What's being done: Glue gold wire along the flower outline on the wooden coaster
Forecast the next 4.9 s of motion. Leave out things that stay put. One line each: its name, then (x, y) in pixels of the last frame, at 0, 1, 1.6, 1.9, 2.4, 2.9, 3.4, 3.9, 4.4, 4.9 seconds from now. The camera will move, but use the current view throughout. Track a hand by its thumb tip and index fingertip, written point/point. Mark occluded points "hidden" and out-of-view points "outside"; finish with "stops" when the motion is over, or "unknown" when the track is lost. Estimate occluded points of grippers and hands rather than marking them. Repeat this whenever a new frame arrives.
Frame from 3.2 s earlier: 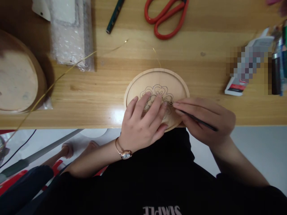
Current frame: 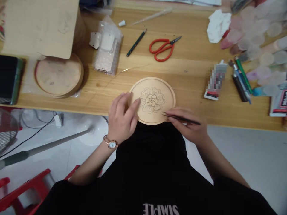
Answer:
black tweezers: (182, 118) (171, 120) (168, 119) (167, 118) (167, 118) (167, 117) (167, 118) (166, 118) (166, 118) (167, 116)
thin gold wire: (126, 70) (165, 59) (165, 60) (163, 61) (163, 63) (162, 62) (166, 61) (163, 62) (167, 87) (165, 83)
left hand: (135, 112)/(141, 100) (156, 126)/(154, 112) stops
right hand: (170, 118)/(166, 114) (162, 117)/(159, 112) (160, 115)/(156, 112) (159, 115)/(156, 112) (159, 115)/(155, 111) stops

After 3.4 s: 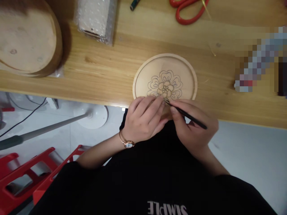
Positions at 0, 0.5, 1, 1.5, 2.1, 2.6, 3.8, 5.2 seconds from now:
black tweezers: (186, 114) (185, 114) (186, 115) (188, 113) (194, 112) (188, 111) stops
thin gold wire: (208, 15) (202, 16) (194, 68) (193, 62) (197, 62) (196, 61) (191, 62) (190, 60)
left hand: (167, 119)/(167, 104) (167, 119)/(165, 104) (166, 120)/(165, 104) (167, 120)/(164, 103) (168, 120)/(164, 104) (167, 121)/(165, 104) (167, 119)/(163, 108) (167, 118)/(162, 108)
right hand: (174, 108)/(170, 103) (173, 109)/(168, 104) (173, 110)/(167, 106) (174, 109)/(167, 105) (177, 108)/(173, 103) (178, 108)/(169, 105) (177, 109)/(166, 106) (180, 107)/(166, 105)

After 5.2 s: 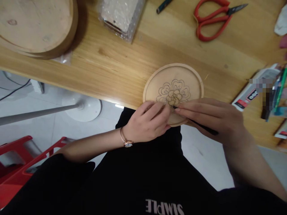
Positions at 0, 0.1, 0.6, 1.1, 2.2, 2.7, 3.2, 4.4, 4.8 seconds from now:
round wooden coaster with flower outline: (173, 95) (173, 95) (173, 95) (174, 95) (174, 94) (174, 94) (174, 94) (178, 98) (178, 98)
black tweezers: (196, 121) (196, 121) (194, 123) (194, 122) (196, 120) (198, 118) (200, 116) (214, 131) (208, 136)
thin gold wire: (206, 76) (207, 77) (211, 84) hidden hidden hidden hidden (255, 124) (249, 125)
left hand: (172, 125)/(169, 115) (172, 125)/(169, 114) (172, 125)/(169, 115) (172, 125)/(171, 111) (171, 125)/(172, 111) (172, 126)/(170, 113) (171, 125)/(171, 113) (171, 119)/(175, 112) (168, 118)/(177, 112)
right hand: (187, 117)/(176, 114) (186, 117)/(177, 113) (184, 118)/(177, 113) (184, 117)/(177, 113) (184, 117)/(178, 114) (183, 115)/(179, 112) (182, 112)/(178, 110) (194, 122)/(199, 117) (192, 125)/(196, 121)

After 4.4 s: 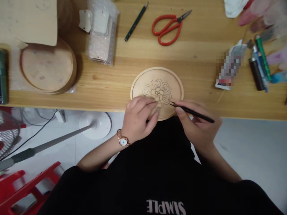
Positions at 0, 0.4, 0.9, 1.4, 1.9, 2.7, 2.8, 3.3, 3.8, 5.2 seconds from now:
black tweezers: (192, 112) (188, 118) (180, 117) (177, 109) (175, 109) (175, 103) (175, 104) (189, 112) (178, 113) (176, 110)
thin gold wire: (222, 96) (219, 98) hidden hidden hidden hidden hidden (176, 106) (208, 103) hidden
right hand: (177, 110)/(176, 104) (175, 113)/(173, 107) (169, 113)/(166, 108) (166, 108)/(161, 103) (165, 107)/(159, 103) (162, 103)/(158, 101) (162, 103)/(158, 101) (179, 111)/(175, 100) (170, 110)/(166, 105) (167, 108)/(162, 104)

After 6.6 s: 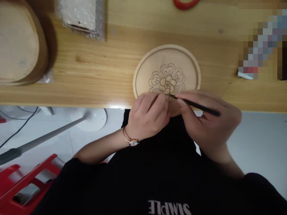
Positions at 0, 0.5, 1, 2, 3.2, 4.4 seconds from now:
black tweezers: (195, 105) (192, 105) (199, 108) (192, 105) (190, 100) (216, 117)
thin gold wire: hidden (239, 91) (235, 88) (234, 90) (239, 92) (183, 145)
right hand: (179, 101)/(176, 98) (178, 99)/(172, 97) (182, 102)/(177, 97) (178, 102)/(174, 97) (177, 95)/(171, 88) (197, 110)/(199, 104)

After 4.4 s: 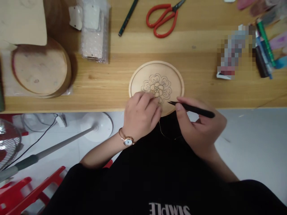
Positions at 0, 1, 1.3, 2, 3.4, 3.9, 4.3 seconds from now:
black tweezers: (191, 109) (227, 112) (191, 108) (178, 103) (188, 101) (190, 100) (186, 98)
thin gold wire: (173, 138) (191, 122) (212, 93) hidden hidden hidden hidden
left hand: (160, 107)/(160, 100) (166, 112)/(152, 91) (155, 108)/(157, 93) (158, 113)/(159, 93) (165, 121)/(162, 96) (162, 119)/(164, 92) (162, 118)/(163, 93)
right hand: (178, 106)/(176, 99) (200, 109)/(212, 94) (180, 106)/(179, 98) (169, 102)/(166, 96) (173, 101)/(174, 87) (174, 99)/(174, 89) (171, 95)/(169, 86)

